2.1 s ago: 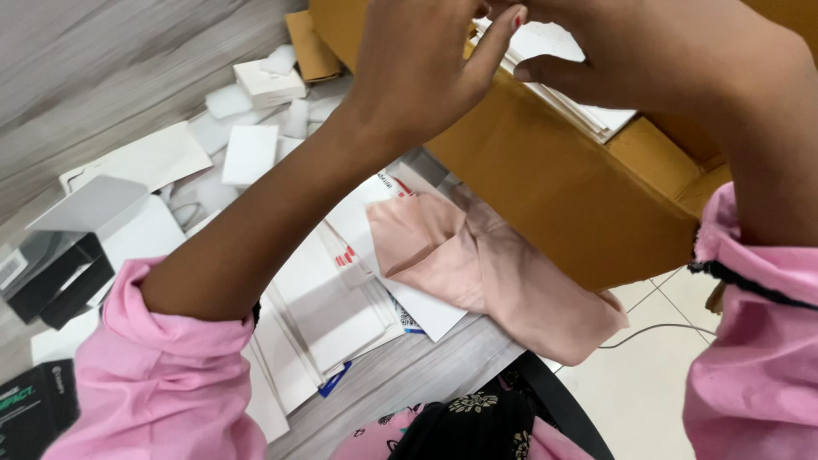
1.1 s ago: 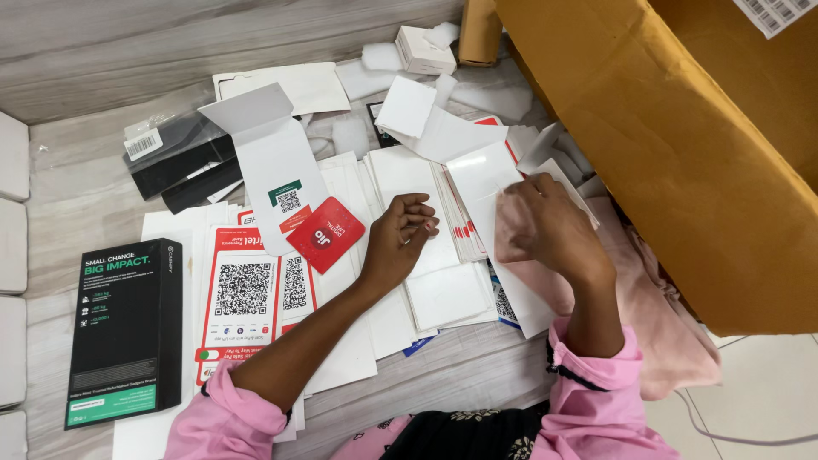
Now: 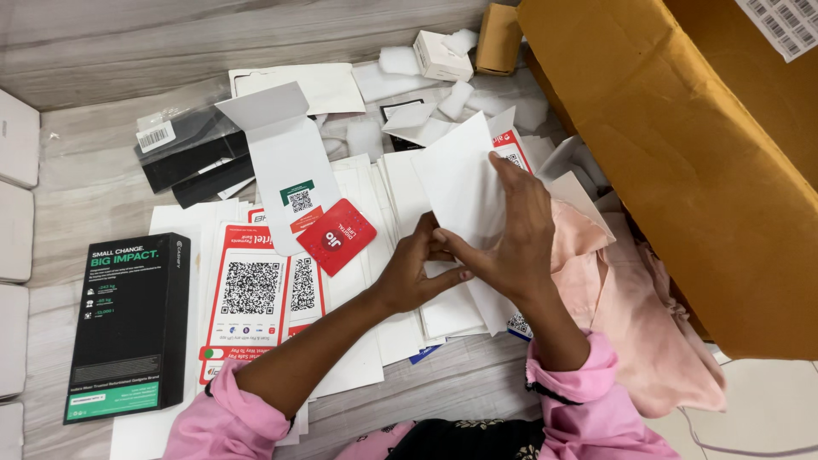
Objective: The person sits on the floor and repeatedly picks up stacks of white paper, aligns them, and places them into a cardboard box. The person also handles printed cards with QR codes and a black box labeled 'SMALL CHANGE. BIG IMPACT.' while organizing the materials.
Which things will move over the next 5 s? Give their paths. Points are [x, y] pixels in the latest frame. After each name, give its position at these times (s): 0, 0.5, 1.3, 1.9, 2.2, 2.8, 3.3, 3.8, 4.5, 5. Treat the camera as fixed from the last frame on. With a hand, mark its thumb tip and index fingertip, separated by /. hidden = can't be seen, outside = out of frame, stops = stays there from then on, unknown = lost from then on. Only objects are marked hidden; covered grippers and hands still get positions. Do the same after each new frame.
stack of long white cards: [468, 211] [379, 204] [375, 203] [427, 231] [442, 239] [443, 229] [448, 234] stops
red Jio card: [336, 236] [336, 236] [336, 236] [336, 236] [344, 229] [361, 200] [331, 158] stops
left hand: [465, 271]/[451, 215] [359, 211]/[354, 169] [345, 201]/[352, 169] [413, 216]/[406, 211] [389, 303]/[335, 240] [374, 227]/[356, 190] [413, 345]/[366, 265] [377, 429]/[404, 325] [397, 335]/[406, 291] [413, 350]/[387, 284]
right hand: [441, 231]/[496, 158] [469, 220]/[476, 216] [424, 303]/[451, 244] [432, 227]/[425, 210] [442, 231]/[440, 210] [448, 225]/[450, 196] [449, 227]/[450, 201] [454, 221]/[454, 190] [461, 209]/[452, 194] [455, 222]/[462, 194]

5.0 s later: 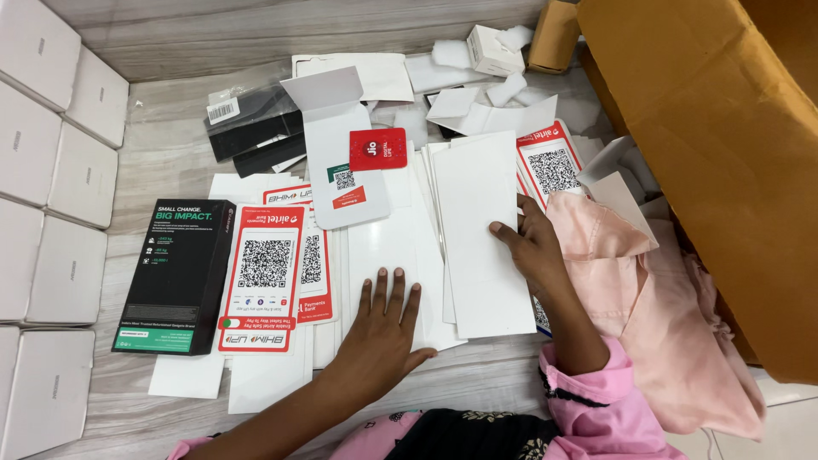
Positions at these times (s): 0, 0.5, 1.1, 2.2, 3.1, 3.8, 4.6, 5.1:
stack of long white cards: [486, 235] [486, 236] [490, 242] [475, 240] [491, 238] [479, 239] [481, 208] [547, 196]
left hand: [439, 351]/[418, 282] [404, 344]/[431, 297] [488, 368]/[475, 299] [481, 343]/[497, 297] [414, 332]/[426, 285] [484, 344]/[501, 302] [461, 259]/[436, 204] [495, 241]/[486, 190]
right hand: [492, 226]/[500, 198] [493, 226]/[499, 200] [504, 224]/[511, 193] [513, 204]/[503, 198] [512, 224]/[514, 196] [513, 217]/[507, 197] [512, 224]/[519, 178] [518, 230]/[573, 175]

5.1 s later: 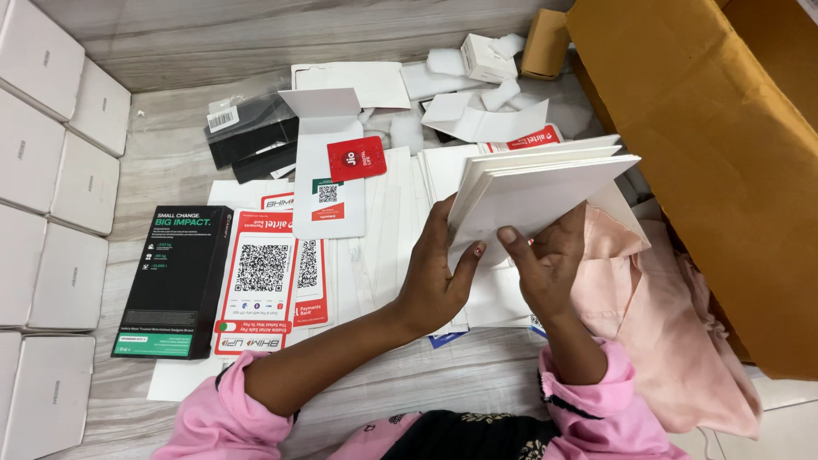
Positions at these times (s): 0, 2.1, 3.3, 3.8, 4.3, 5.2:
stack of long white cards: [530, 194] outside outside outside outside outside
left hand: [482, 241]/[470, 192] outside outside outside unknown
right hand: [505, 229]/[555, 173] outside outside outside outside [528, 240]/[529, 201]

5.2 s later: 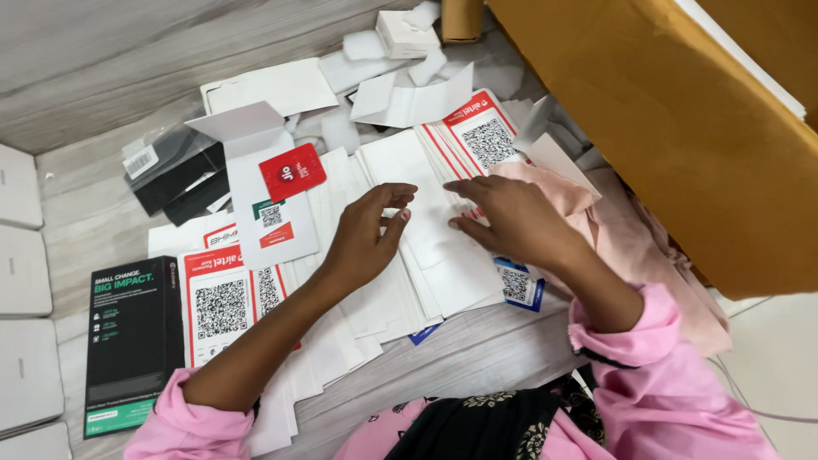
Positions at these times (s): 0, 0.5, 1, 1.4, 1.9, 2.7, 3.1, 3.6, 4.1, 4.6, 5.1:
stack of long white cards: [428, 220] [398, 224] [380, 246] [358, 239] [361, 241] [370, 234] [360, 231] [361, 234] [379, 235] [362, 239] [361, 239]
left hand: [406, 209]/[410, 189] [364, 215]/[347, 185] [371, 227]/[360, 204] [330, 209]/[315, 186] [336, 207]/[324, 186] [349, 209]/[330, 186] [337, 218]/[310, 184] [336, 220]/[309, 188] [357, 213]/[322, 187] [337, 212]/[314, 187] [338, 212]/[315, 188]
right hand: [453, 225]/[449, 185] [376, 275]/[383, 208] [369, 295]/[363, 223] [401, 253]/[422, 204] [409, 248]/[432, 190] [389, 261]/[394, 214] [413, 252]/[439, 197] [448, 222]/[470, 185] [419, 227]/[415, 205] [417, 252]/[451, 200] [474, 187]/[475, 179]

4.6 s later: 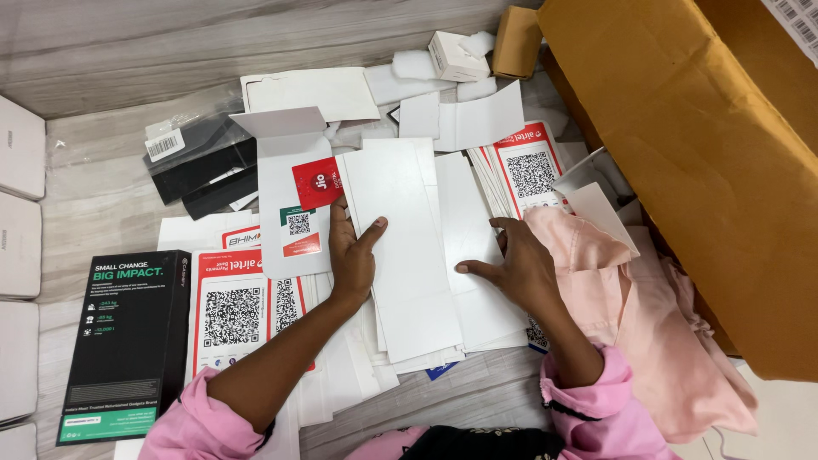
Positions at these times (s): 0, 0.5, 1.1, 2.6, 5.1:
stack of long white cards: [404, 252] [402, 251] [405, 253] [434, 247] hidden
left hand: [382, 220]/[360, 190] [383, 220]/[360, 192] [392, 222]/[362, 190] [421, 223]/[395, 190] unknown
right hand: [458, 271]/[497, 223] [528, 214]/[529, 206] [449, 267]/[477, 217] [450, 256]/[469, 207] unknown

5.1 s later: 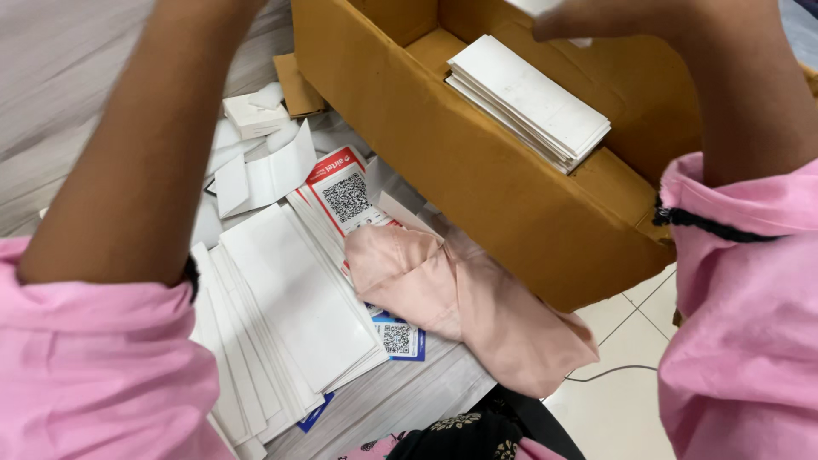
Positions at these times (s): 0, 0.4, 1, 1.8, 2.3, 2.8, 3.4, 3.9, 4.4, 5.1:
stack of long white cards: hidden [528, 38] [551, 72] [557, 83] [553, 83] [551, 87] [523, 109] [523, 109] hidden hidden
single long white card: [300, 294] [300, 294] [300, 294] [300, 294] [300, 294] [300, 294] [300, 294] [300, 294] [289, 303] [297, 310]

